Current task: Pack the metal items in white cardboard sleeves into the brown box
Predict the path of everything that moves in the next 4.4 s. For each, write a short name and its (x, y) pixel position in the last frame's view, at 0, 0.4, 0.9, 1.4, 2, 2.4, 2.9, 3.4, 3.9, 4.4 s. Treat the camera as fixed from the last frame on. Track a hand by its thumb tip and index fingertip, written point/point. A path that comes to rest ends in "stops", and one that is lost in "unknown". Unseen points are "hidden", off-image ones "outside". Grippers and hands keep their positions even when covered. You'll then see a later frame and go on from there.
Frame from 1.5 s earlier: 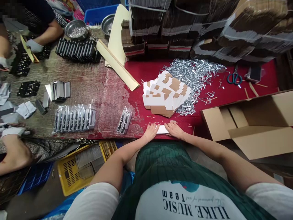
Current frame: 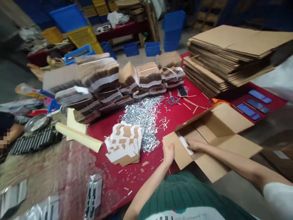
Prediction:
white cardboard sleeve box: (123, 156) (122, 158) (117, 188) (140, 197) (146, 199) (137, 194) (126, 164) (132, 180) (134, 180) (140, 179)
metal item in clear plastic bag: (97, 196) (97, 196) (97, 196) (97, 196) (97, 196) (97, 196) (97, 196) (107, 192) (111, 189) (141, 182)
left hand: (171, 142)/(168, 137) (128, 179)/(128, 178) (86, 210)/(95, 203) (123, 209)/(127, 198) (129, 216)/(134, 202) (122, 197)/(124, 195) (111, 194)/(115, 186) (113, 207)/(112, 194) (111, 199)/(105, 196) (127, 200)/(129, 187)
right hand: (187, 140)/(187, 141) (119, 166)/(115, 161) (112, 195)/(105, 193) outside (139, 205)/(144, 196) (129, 183)/(135, 178) (112, 191)/(114, 187) (149, 153)/(151, 150) (138, 184)/(141, 184) (143, 181)/(144, 176)

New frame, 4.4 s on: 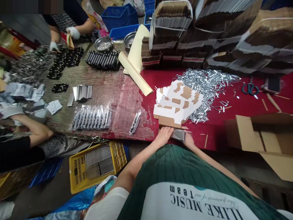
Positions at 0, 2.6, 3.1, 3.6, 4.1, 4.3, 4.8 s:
white cardboard sleeve box: (173, 133) (250, 136) stops
white cardboard sleeve box: (168, 116) (167, 114) (180, 140) (173, 145) (175, 150) (172, 134) (176, 130)
metal item in clear plastic bag: (135, 123) (135, 123) (135, 123) (135, 123) (135, 123) (135, 123) (137, 117)
left hand: (169, 138)/(173, 131) (161, 112)/(158, 111) (175, 137)/(171, 134) (168, 143)/(171, 132) (169, 149)/(170, 145) (171, 139)/(171, 138) (139, 123)/(134, 122)
right hand: (179, 135)/(180, 133) (259, 117)/(259, 117) (177, 142)/(176, 142) (187, 141)/(184, 140) (179, 146)/(184, 148) (185, 134)/(183, 138) (196, 123)/(194, 124)

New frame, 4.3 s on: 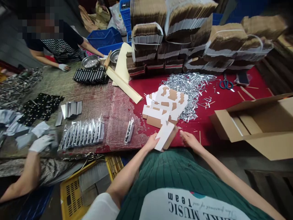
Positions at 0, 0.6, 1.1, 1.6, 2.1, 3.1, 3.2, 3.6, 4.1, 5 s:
white cardboard sleeve box: (166, 136) (169, 131) (169, 131) (170, 132) (167, 137) (169, 139) (167, 139) (244, 122) (243, 122) (242, 121)
metal item in clear plastic bag: (129, 131) (131, 125) (140, 130) (176, 135) hidden hidden hidden hidden hidden hidden
left hand: (165, 141)/(166, 140) (132, 131)/(128, 130) (141, 136)/(136, 131) (167, 139)/(171, 132) (160, 136)/(161, 131) (163, 142)/(165, 133) (162, 142)/(165, 132) (182, 122)/(179, 121) (230, 113)/(223, 111) (230, 112)/(224, 109)
right hand: (177, 133)/(176, 137) (186, 121)/(185, 123) (183, 134)/(182, 133) unknown

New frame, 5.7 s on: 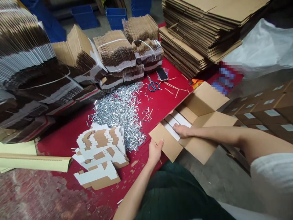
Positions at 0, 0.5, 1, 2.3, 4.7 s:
white cardboard sleeve box: (181, 120) (181, 120) (180, 120) (182, 126) (182, 126)
white cardboard sleeve box: (98, 176) (98, 176) (98, 176) (102, 176) outside
left hand: (163, 139)/(160, 135) (163, 139)/(161, 135) (162, 139)/(159, 134) (86, 181)/(79, 181) outside
right hand: (181, 135)/(175, 131) (180, 135)/(176, 131) (177, 137)/(173, 131) (152, 148)/(149, 138) outside

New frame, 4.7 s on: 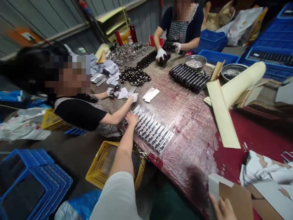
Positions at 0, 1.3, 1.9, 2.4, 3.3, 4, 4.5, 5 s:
white cardboard sleeve box: (230, 197) outside outside outside outside hidden hidden hidden
white cardboard sleeve box: hidden (292, 210) (292, 210) (292, 210) (292, 210) (292, 210) (292, 210) (275, 200)
row of bagged metal items: (150, 129) (211, 177) (204, 170) stops
metal item in clear plastic bag: (166, 142) (259, 217) outside outside hidden hidden hidden hidden
metal item in clear plastic bag: (162, 139) (235, 197) (230, 198) stops
left hand: (137, 115)/(132, 113) outside/(263, 219) outside outside outside unknown
right hand: (212, 199)/(209, 196) outside outside outside outside unknown

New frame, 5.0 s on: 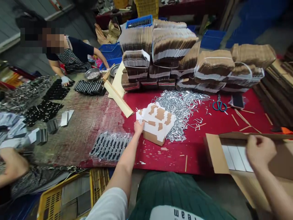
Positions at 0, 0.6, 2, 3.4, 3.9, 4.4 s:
white cardboard sleeve box: (153, 131) (147, 145) (154, 155) (159, 149) (159, 153) (161, 155)
metal item in clear plastic bag: (133, 149) (133, 149) (133, 149) (143, 154) (157, 154) hidden
left hand: (143, 122)/(138, 121) (141, 140)/(142, 138) (151, 164)/(153, 163) (141, 165)/(139, 153) (148, 152)/(149, 149) (155, 161)/(155, 149)

